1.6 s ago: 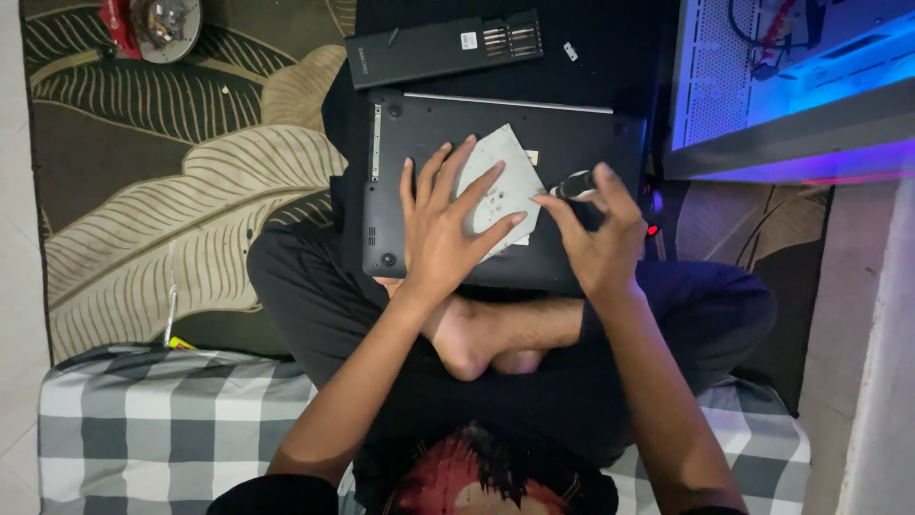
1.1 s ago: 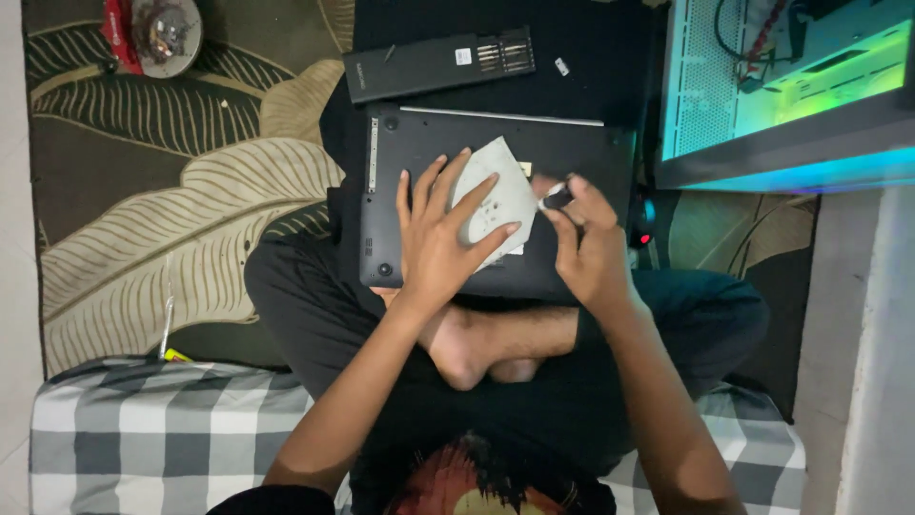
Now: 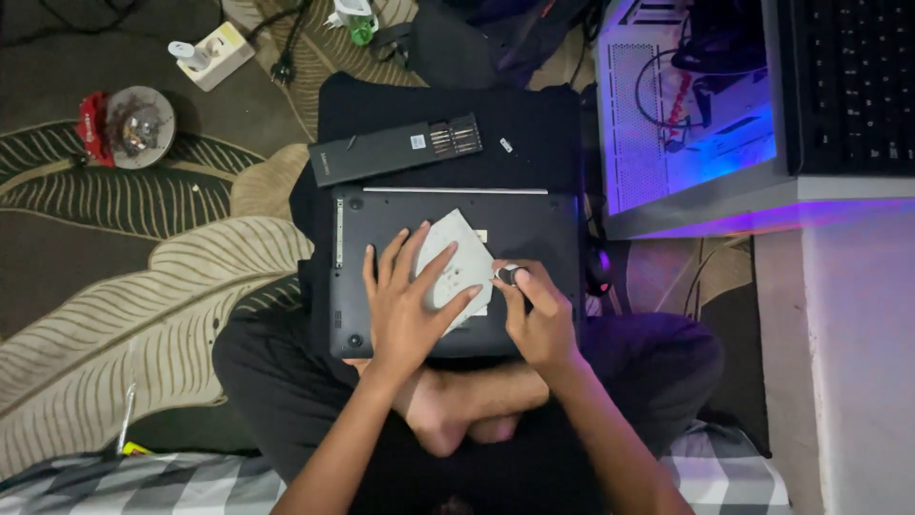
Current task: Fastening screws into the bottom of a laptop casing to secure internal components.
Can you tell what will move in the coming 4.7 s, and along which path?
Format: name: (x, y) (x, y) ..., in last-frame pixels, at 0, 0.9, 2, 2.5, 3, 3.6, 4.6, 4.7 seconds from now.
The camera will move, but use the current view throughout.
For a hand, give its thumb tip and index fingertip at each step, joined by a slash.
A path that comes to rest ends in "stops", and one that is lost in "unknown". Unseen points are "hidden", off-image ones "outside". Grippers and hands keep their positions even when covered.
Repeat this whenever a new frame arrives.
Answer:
black and white screwdriver: (509, 275) (583, 183) (496, 128) (500, 123) (512, 139) stops
silver laptop optical drive: (453, 269) (453, 268) (448, 265) (446, 265) (442, 273) (443, 286) (503, 296) (504, 295)
left hand: (480, 288)/(457, 248) (476, 287)/(452, 245) (474, 290)/(449, 241) (474, 287)/(448, 243) (473, 294)/(435, 231) (454, 269)/(420, 235) (506, 307)/(505, 289) (507, 307)/(506, 289)
right hand: (496, 277)/(503, 277) (553, 211)/(624, 166) (510, 144)/(507, 137) (513, 143)/(505, 131) (511, 206)/(512, 202) (535, 260)/(532, 258) (520, 293)/(514, 291) (515, 296)/(512, 292)

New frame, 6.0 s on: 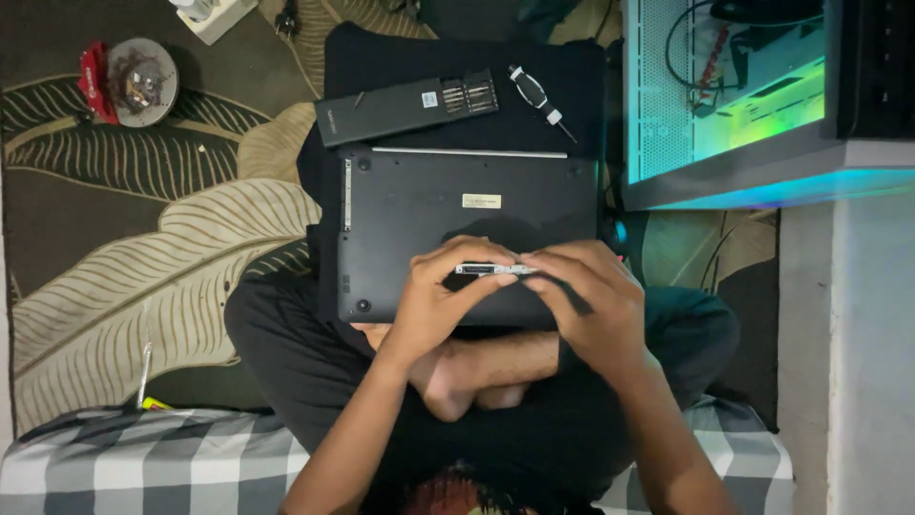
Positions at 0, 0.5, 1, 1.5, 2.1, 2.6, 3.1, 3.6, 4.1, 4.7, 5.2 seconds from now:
black and white screwdriver: (532, 92) (524, 78) (600, 57) (587, 69) (616, 75) (626, 212) (621, 220) (616, 235) (614, 247) (596, 269) (604, 300)
right hand: (515, 291)/(530, 254) (529, 95)/(552, 76) (586, 88)/(646, 11) (569, 94)/(623, 44) (589, 101)/(664, 54) (587, 243)/(698, 191) (583, 245)/(692, 201) (578, 261)/(683, 223) (574, 261)/(658, 229) (568, 264)/(643, 280) (574, 281)/(687, 287)

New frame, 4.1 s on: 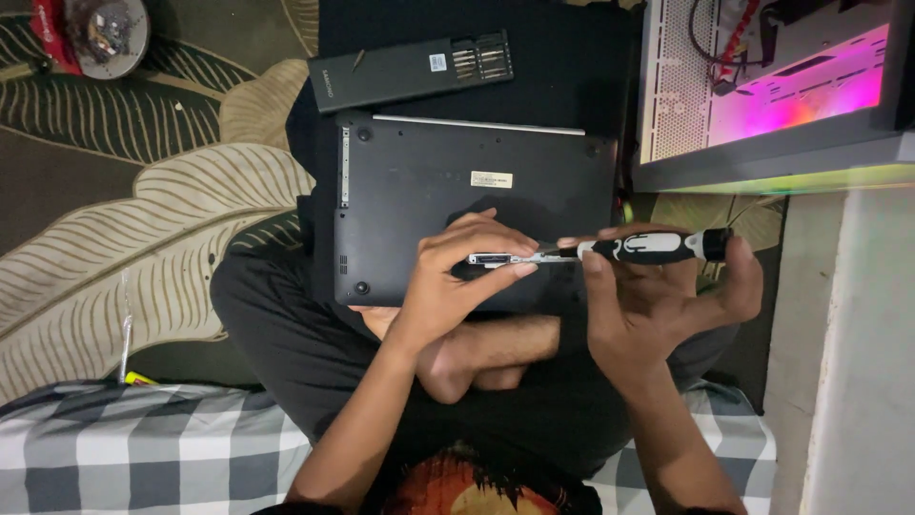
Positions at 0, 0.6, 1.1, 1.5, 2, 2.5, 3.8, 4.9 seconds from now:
black and white screwdriver: (652, 248) (640, 279) (636, 304) (657, 300) (651, 299) (655, 285) (663, 269) (658, 271)
right hand: (598, 255)/(704, 231) (595, 261)/(700, 300) (595, 275)/(731, 298) (607, 280)/(722, 283) (604, 282)/(713, 283) (609, 280)/(721, 266) (614, 266)/(721, 246) (608, 264)/(718, 251)

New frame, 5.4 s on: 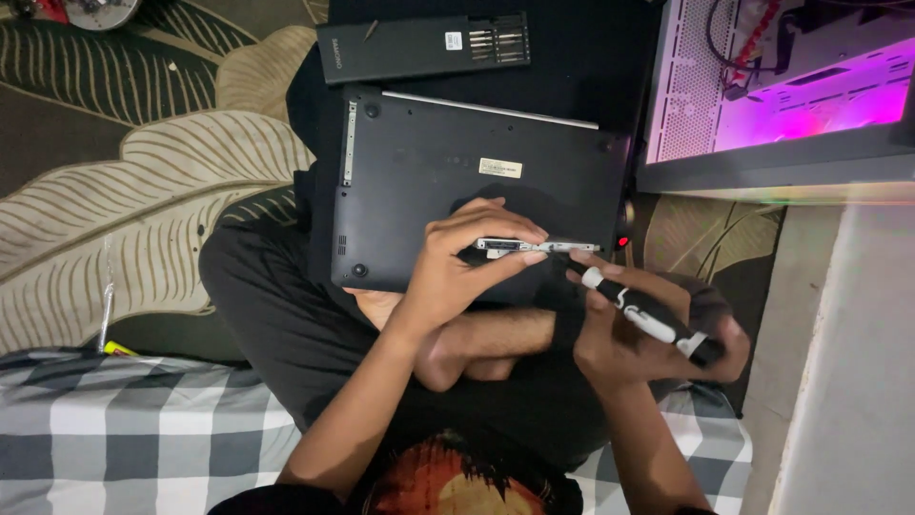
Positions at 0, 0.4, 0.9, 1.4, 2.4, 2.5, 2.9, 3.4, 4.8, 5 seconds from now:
black and white screwdriver: (646, 315) (680, 262) (682, 248) (679, 244) (648, 288) (629, 284) (616, 270) (615, 270) (601, 259) (602, 262)
right hand: (607, 282)/(714, 316) (631, 258)/(737, 242) (633, 249)/(737, 227) (628, 247)/(738, 222) (602, 268)/(723, 301) (585, 263)/(686, 302) (563, 260)/(667, 274) (555, 259)/(608, 247) (578, 270)/(627, 245) (571, 277)/(599, 252)

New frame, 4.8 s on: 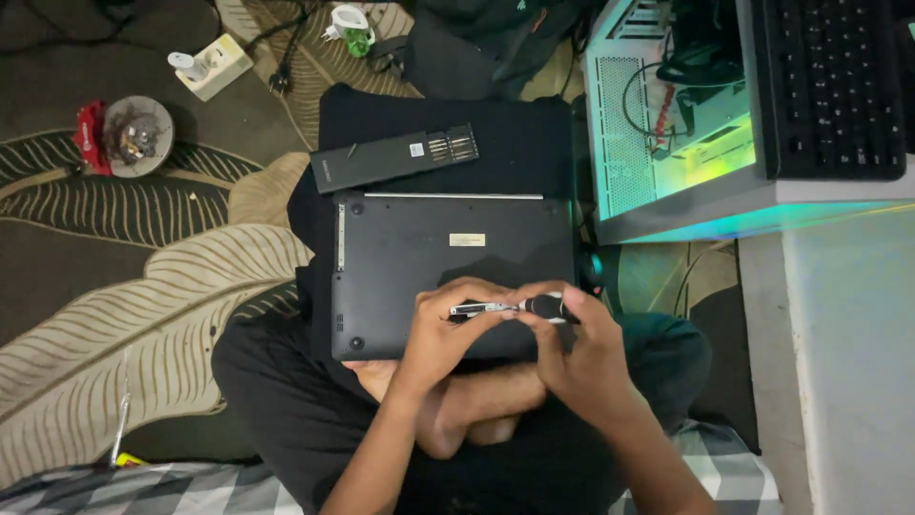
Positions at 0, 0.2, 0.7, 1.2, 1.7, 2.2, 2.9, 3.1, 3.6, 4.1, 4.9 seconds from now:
black and white screwdriver: (546, 306) (547, 308) (536, 310) (542, 308) (530, 322) (533, 317) (539, 308) (561, 295) (576, 291) (569, 296) (571, 298)
silver laptop optical drive: (497, 308) (496, 310) (493, 309) (492, 311) (493, 314) (492, 310) (489, 310) (490, 304) (525, 148) (535, 139) (533, 147)
left hand: (505, 317)/(506, 301) (506, 320)/(505, 306) (505, 318)/(501, 304) (505, 321)/(503, 308) (501, 323)/(499, 308) (501, 320)/(501, 304) (501, 319)/(501, 306) (496, 313)/(499, 297) (493, 125)/(489, 127) (521, 106)/(510, 83) (523, 128)/(516, 97)
right hand: (534, 320)/(559, 291) (526, 325)/(541, 301) (527, 330)/(541, 311) (534, 327)/(553, 295) (518, 334)/(526, 322) (535, 335)/(527, 312) (528, 323)/(551, 299) (539, 318)/(576, 284) (543, 299)/(607, 271) (536, 308)/(597, 276) (537, 311)/(602, 280)

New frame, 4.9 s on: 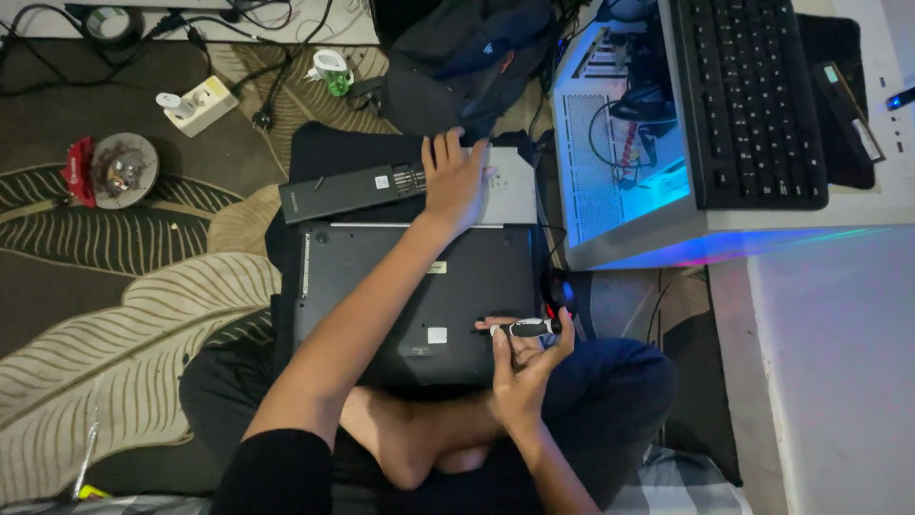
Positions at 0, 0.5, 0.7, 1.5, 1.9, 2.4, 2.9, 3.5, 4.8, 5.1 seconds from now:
black and white screwdriver: (529, 328) (572, 272) (574, 221) (572, 219) (553, 220) (515, 221) (451, 214) (427, 222) stops
left hand: (490, 168)/(482, 141) (367, 269)/(368, 241) (374, 277)/(365, 240) (375, 270)/(365, 235) (374, 273)/(362, 238) (372, 275)/(373, 242) (370, 273)/(373, 241) (370, 273)/(372, 242) stops
right hand: (498, 341)/(557, 310) (535, 267)/(611, 255) (546, 218)/(621, 205) (552, 223)/(615, 207) (519, 213)/(588, 196) (480, 225)/(548, 205) (431, 221)/(466, 188) (418, 229)/(422, 197) stops

